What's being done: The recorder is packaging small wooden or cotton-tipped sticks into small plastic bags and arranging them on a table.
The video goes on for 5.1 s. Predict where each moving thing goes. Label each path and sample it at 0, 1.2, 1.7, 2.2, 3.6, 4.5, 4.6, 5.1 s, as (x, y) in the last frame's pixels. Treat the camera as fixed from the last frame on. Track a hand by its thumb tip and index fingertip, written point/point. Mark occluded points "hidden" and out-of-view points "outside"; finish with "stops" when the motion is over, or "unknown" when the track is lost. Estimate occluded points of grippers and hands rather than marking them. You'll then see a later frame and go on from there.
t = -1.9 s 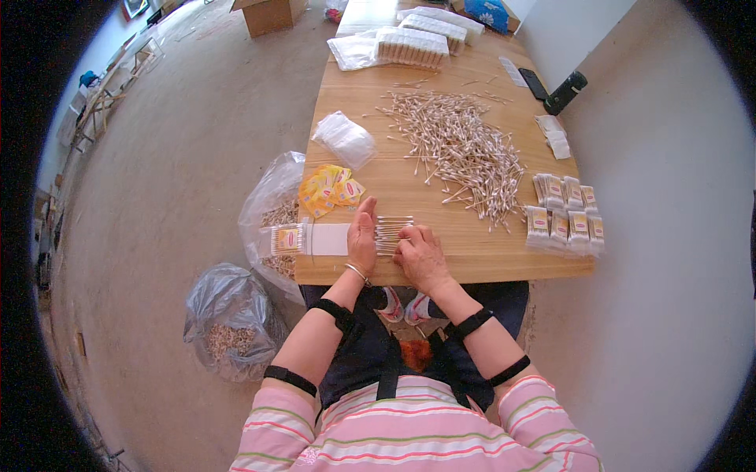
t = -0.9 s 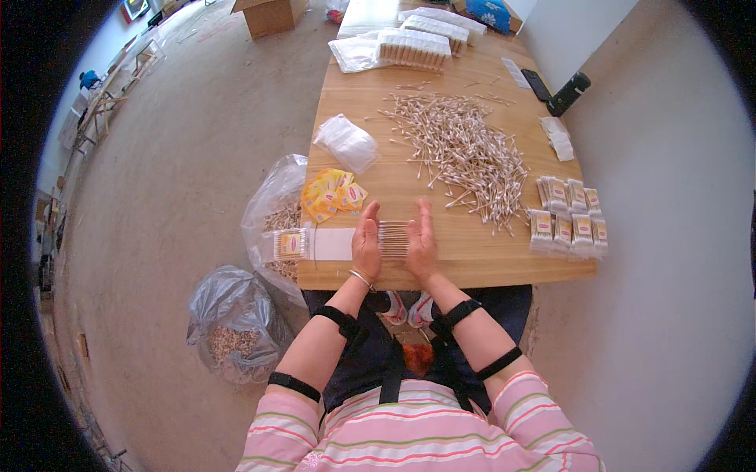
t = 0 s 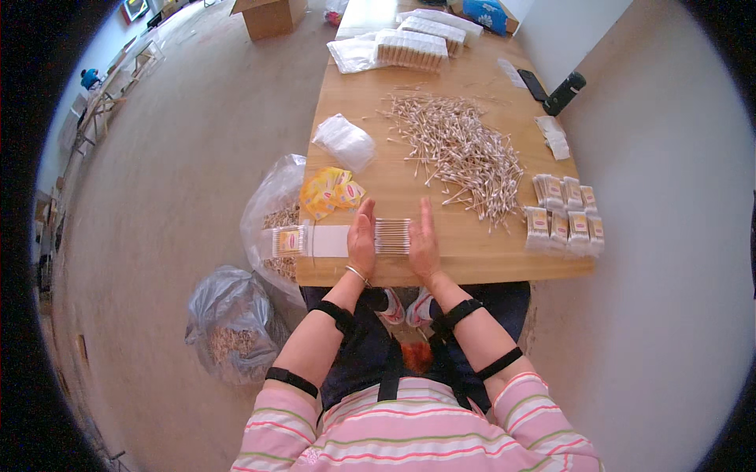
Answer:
left hand: (359, 212)/(369, 199) (378, 252)/(378, 233) (393, 280)/(388, 249) (395, 278)/(387, 245) (400, 260)/(385, 229) (399, 251)/(383, 226) (398, 252)/(384, 227) (380, 222)/(379, 212)
right hand: (405, 226)/(419, 201) (379, 266)/(404, 217) unknown

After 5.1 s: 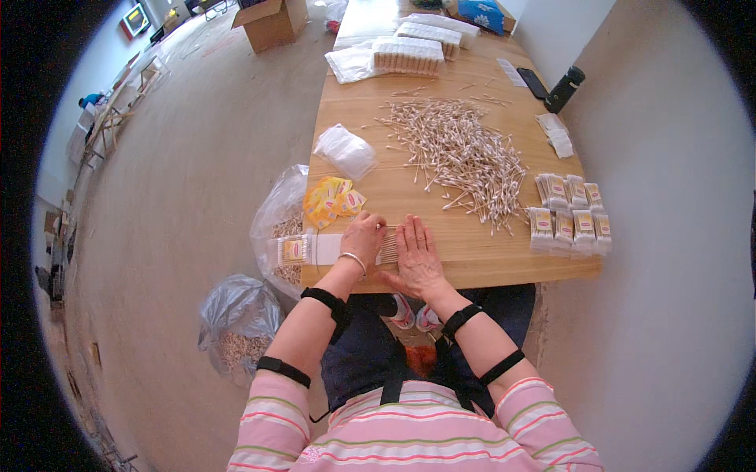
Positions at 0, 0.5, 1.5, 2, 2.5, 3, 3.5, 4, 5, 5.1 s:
small plastic bag with yellow label: (293, 249) (293, 249) (293, 249) (293, 249) (309, 252) (307, 252) (304, 251) (300, 248) (293, 248) (293, 248)
bunch of cotton swabs: (390, 247) (386, 250) (341, 249) (341, 248) (328, 249) (320, 250) (320, 249) hidden hidden hidden
pair of cotton swabs: (389, 227) (394, 218) (394, 218) (394, 218) (394, 218) (394, 218) (394, 218) (394, 218) (411, 252) (414, 251)
left hand: (382, 229)/(381, 219) (369, 233)/(373, 220) (320, 231)/(331, 219) (323, 233)/(325, 219) (293, 237)/(294, 230) (288, 236)/(302, 233) (279, 233)/(294, 226) (285, 231)/(301, 225) (405, 256)/(403, 251) (406, 256)/(405, 251)
right hand: (381, 272)/(403, 223) (384, 266)/(402, 227) (338, 269)/(353, 234) (338, 271)/(353, 233) (325, 269)/(340, 230) (315, 275)/(329, 236) (320, 243)/(338, 211) (299, 243)/(311, 215) (479, 216)/(490, 205) (475, 218)/(486, 206)

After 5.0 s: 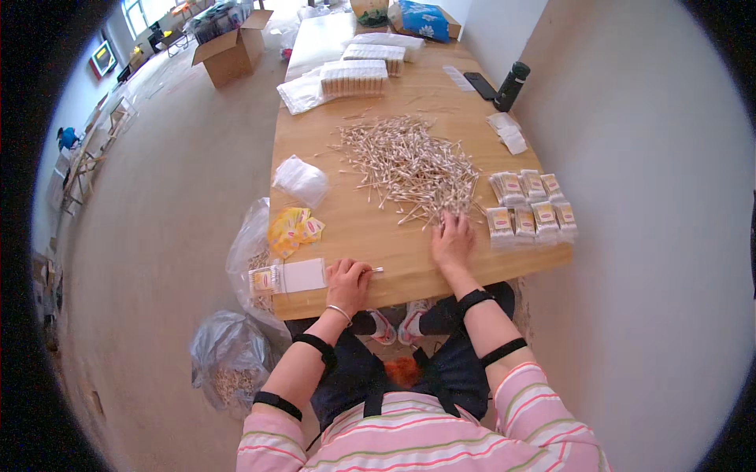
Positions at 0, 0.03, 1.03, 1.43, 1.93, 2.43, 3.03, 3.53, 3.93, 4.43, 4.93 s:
bunch of cotton swabs: hidden hidden hidden hidden (367, 253) (369, 262) (372, 261) (371, 262) (371, 261) (354, 266) (353, 267)
left hand: (369, 275)/(367, 271) (370, 274)/(368, 270) (370, 274)/(369, 269) (367, 248)/(359, 236) (357, 262)/(355, 254) (366, 270)/(361, 254) (362, 262)/(359, 257) (362, 263)/(360, 252) (359, 263)/(357, 250) (345, 262)/(345, 247) (337, 256)/(338, 244)
right hand: (437, 226)/(447, 213) (434, 228)/(442, 215) (383, 244)/(388, 235) (399, 240)/(403, 237) (408, 233)/(411, 230) (391, 243)/(392, 241) (397, 249)/(396, 245) (397, 236)/(397, 233) (388, 243)/(383, 238) (361, 283)/(360, 250) (358, 291)/(360, 252)

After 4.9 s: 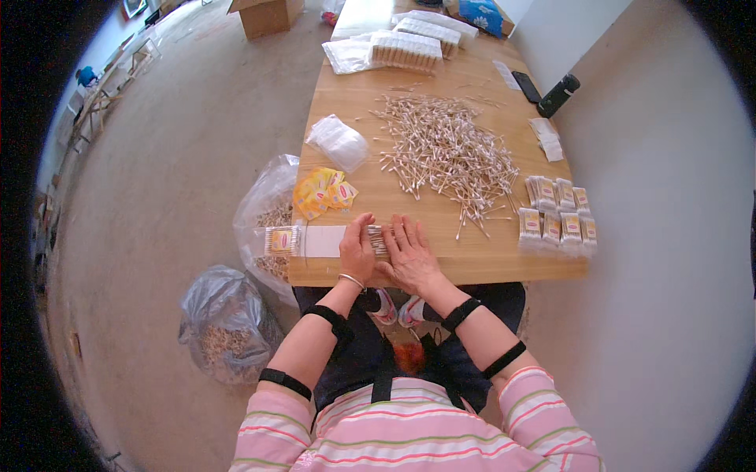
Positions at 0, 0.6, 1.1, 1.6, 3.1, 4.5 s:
right hand: (378, 266)/(388, 226) (382, 273)/(390, 236) (401, 238)/(414, 208) (391, 238)/(401, 208) (392, 235)/(398, 210) (398, 223)/(396, 217)

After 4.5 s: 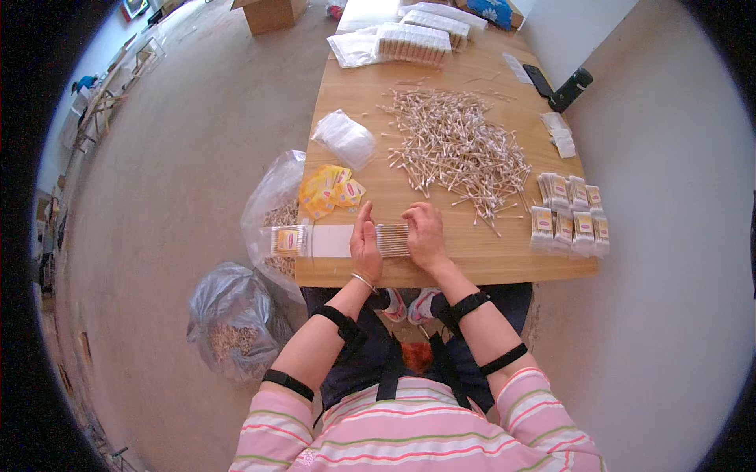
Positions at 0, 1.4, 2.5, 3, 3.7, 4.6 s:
left hand: (366, 220)/(366, 205) (389, 276)/(385, 248) (397, 278)/(386, 243) (398, 275)/(386, 241) (396, 264)/(382, 237) (386, 259)/(381, 228)
right hand: (407, 221)/(405, 215) (383, 268)/(400, 221) (388, 266)/(399, 222) (387, 266)/(399, 221) (390, 265)/(400, 221) (383, 267)/(399, 222)

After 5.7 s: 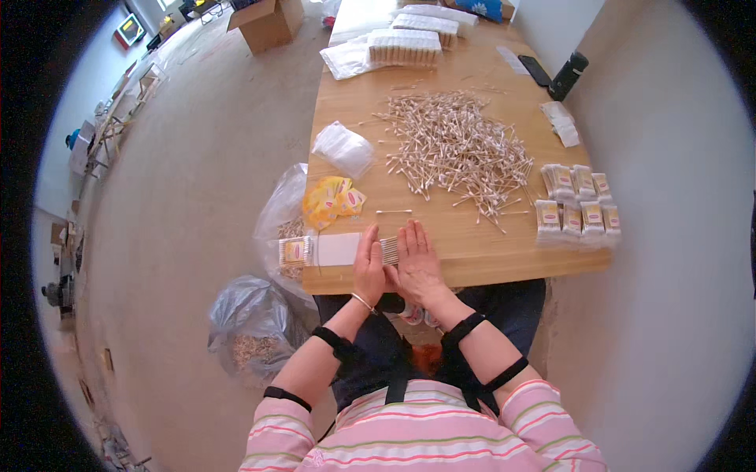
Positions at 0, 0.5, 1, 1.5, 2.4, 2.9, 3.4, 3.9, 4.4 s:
bunch of cotton swabs: (389, 250) (370, 248) (352, 250) (343, 249) (319, 251) (317, 249) hidden hidden hidden
left hand: (377, 236)/(377, 224) (356, 234)/(360, 222) (332, 233)/(343, 222) (322, 232)/(335, 220) (292, 241)/(296, 233) (290, 240)/(294, 231) (288, 233)/(302, 227) (285, 240)/(289, 234) (299, 253)/(303, 254)
right hand: (386, 270)/(404, 229) (365, 268)/(381, 233) (351, 275)/(364, 237) (339, 268)/(355, 231) (314, 273)/(331, 234) (313, 265)/(329, 230) (311, 244)/(320, 216) (306, 245)/(311, 219) (315, 243)/(312, 220)

